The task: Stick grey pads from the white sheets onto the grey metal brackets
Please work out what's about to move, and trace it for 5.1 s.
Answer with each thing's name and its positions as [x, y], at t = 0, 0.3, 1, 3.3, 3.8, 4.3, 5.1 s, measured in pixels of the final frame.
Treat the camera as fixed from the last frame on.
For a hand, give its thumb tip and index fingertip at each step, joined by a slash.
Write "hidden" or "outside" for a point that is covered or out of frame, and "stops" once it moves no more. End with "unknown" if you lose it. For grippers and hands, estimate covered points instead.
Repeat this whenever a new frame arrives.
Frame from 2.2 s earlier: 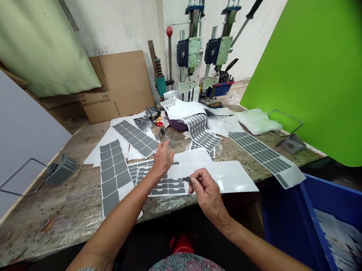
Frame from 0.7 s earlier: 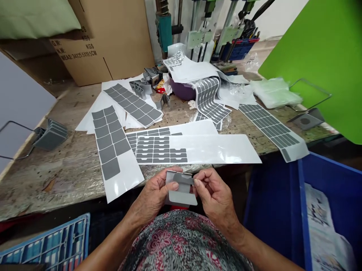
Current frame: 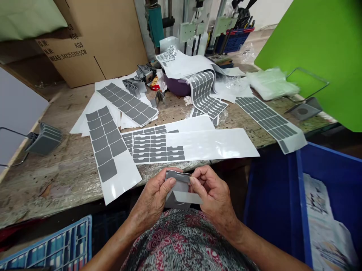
grey metal bracket: [182, 188] [182, 189] [177, 191] [175, 197] [183, 203] [183, 208] [180, 199]
notched grey pad: [180, 177] [180, 178] [177, 178] [178, 181] [180, 184] [179, 183] [177, 182]
left hand: [176, 178]/[182, 173] [175, 178]/[182, 173] [170, 173]/[178, 173] unknown
right hand: [191, 176]/[193, 182] [190, 177]/[193, 183] [187, 178]/[190, 185] [188, 179]/[189, 186] [186, 189]/[191, 195] [175, 181]/[178, 183] [189, 189]/[184, 184]

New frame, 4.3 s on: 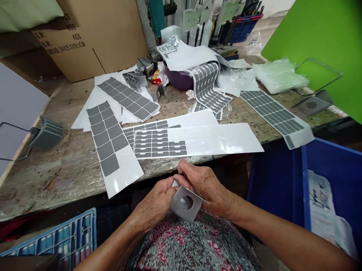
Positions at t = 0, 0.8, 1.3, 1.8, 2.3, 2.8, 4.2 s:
grey metal bracket: [186, 202] [182, 194] [175, 179] [177, 194] [189, 225] [160, 215] [156, 134]
left hand: [182, 187]/[192, 193] [174, 180]/[182, 173] unknown
right hand: [177, 176]/[180, 177] [191, 183]/[186, 179] [172, 190]/[170, 188] [173, 197]/[171, 186] [185, 225]/[180, 218] unknown

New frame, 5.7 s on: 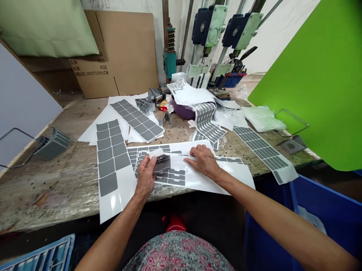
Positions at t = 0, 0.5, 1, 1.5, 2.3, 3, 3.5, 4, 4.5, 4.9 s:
grey metal bracket: [160, 160] [160, 162] [161, 159] [164, 161] [164, 162] [164, 162] [185, 196] [184, 209] stops
narrow rectangular grey pad: hidden hidden hidden [202, 164] [202, 164] [205, 160] [188, 182] [184, 192] stops
white sheet of notched pads: [194, 172] [193, 175] [190, 182] [189, 181] [187, 178] stops
left hand: [157, 157]/[157, 156] [157, 157]/[157, 156] [158, 155]/[158, 155] [160, 158]/[160, 158] [162, 158]/[161, 157] [162, 157]/[162, 156] [180, 185]/[182, 191] [180, 198]/[181, 204] stops
right hand: [186, 159]/[191, 156] [184, 159]/[188, 159] [182, 163]/[187, 165] [205, 168]/[210, 168] [207, 164]/[207, 165] [211, 160]/[211, 161] [198, 180]/[202, 183] [192, 190]/[195, 192] stops

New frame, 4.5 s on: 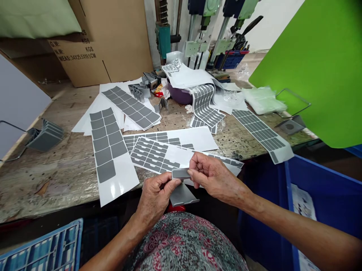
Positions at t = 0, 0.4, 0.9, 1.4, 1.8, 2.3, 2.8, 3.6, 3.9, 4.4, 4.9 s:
grey metal bracket: [182, 189] [181, 189] [180, 190] [177, 187] [177, 188] [176, 191] [176, 200] [164, 190] [149, 182] [128, 199] [100, 181]
narrow rectangular grey pad: [181, 173] [181, 174] [179, 174] [176, 173] [176, 175] [176, 178] [174, 187] hidden hidden hidden hidden
left hand: [179, 180]/[180, 186] [178, 180]/[180, 186] [177, 180]/[178, 187] [174, 179]/[174, 187] [174, 180]/[173, 189] [174, 182]/[178, 184] [184, 190]/[177, 195] [157, 172]/[164, 175] [132, 178]/[138, 175] [119, 197]/[135, 198] [99, 196]/[106, 192]
right hand: [189, 171]/[192, 174] [188, 171]/[191, 174] [187, 172]/[190, 174] [186, 171]/[186, 174] [184, 172]/[186, 175] [191, 168]/[186, 174] [184, 186]/[191, 200] [173, 190]/[168, 189] [156, 171]/[160, 180] [129, 182]/[140, 187] [103, 182]/[109, 182]

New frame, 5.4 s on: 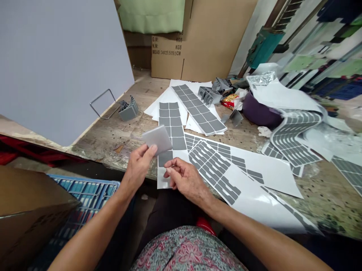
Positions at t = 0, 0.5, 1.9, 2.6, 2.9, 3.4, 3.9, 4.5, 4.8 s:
grey metal bracket: [157, 141] [174, 127] [173, 127] [223, 167] [246, 196] [255, 206] [251, 204] [249, 203] [248, 202]
large square grey pad: [165, 158] [165, 158] [165, 158] [255, 186] [263, 198] [254, 198] [249, 199] [246, 198] [244, 198]
left hand: [157, 146]/[160, 147] [173, 129]/[169, 134] [172, 129]/[170, 132] [219, 170]/[226, 169] [245, 204]/[255, 201] [258, 211]/[265, 211] [249, 209]/[259, 210] [250, 208]/[255, 207] [251, 208]/[254, 207]
right hand: [169, 166]/[167, 166] [173, 154]/[172, 151] [171, 155]/[168, 158] [267, 168]/[272, 174] [275, 182]/[281, 189] [267, 184]/[271, 190] [261, 186]/[265, 192] [258, 186]/[263, 192] [256, 185]/[261, 191]

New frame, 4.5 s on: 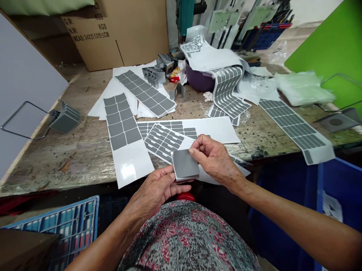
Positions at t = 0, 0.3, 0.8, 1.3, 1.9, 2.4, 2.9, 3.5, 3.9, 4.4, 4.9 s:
grey metal bracket: [184, 167] [184, 167] [183, 166] [183, 166] [178, 162] [178, 160] [169, 162] [169, 162] [150, 153] [46, 138] [58, 125]
large square grey pad: [186, 163] [185, 164] [184, 163] [183, 163] [178, 161] [178, 159] [169, 161] [170, 161] [148, 152] hidden hidden
left hand: [183, 171]/[191, 168] [184, 171]/[191, 168] [182, 170]/[190, 167] [176, 165]/[187, 167] [174, 162]/[180, 167] [173, 162]/[181, 165] [165, 158]/[170, 159] [175, 167]/[170, 159] [140, 151]/[142, 155] [48, 134]/[44, 134] [65, 128]/[42, 121]
right hand: [190, 149]/[194, 153] [189, 149]/[193, 152] [189, 149]/[193, 153] [188, 150]/[192, 153] [185, 152]/[184, 149] [170, 150]/[175, 143] [174, 166]/[169, 149] [179, 149]/[177, 159] [173, 157]/[168, 145] [184, 159]/[180, 154] [184, 154]/[179, 152]

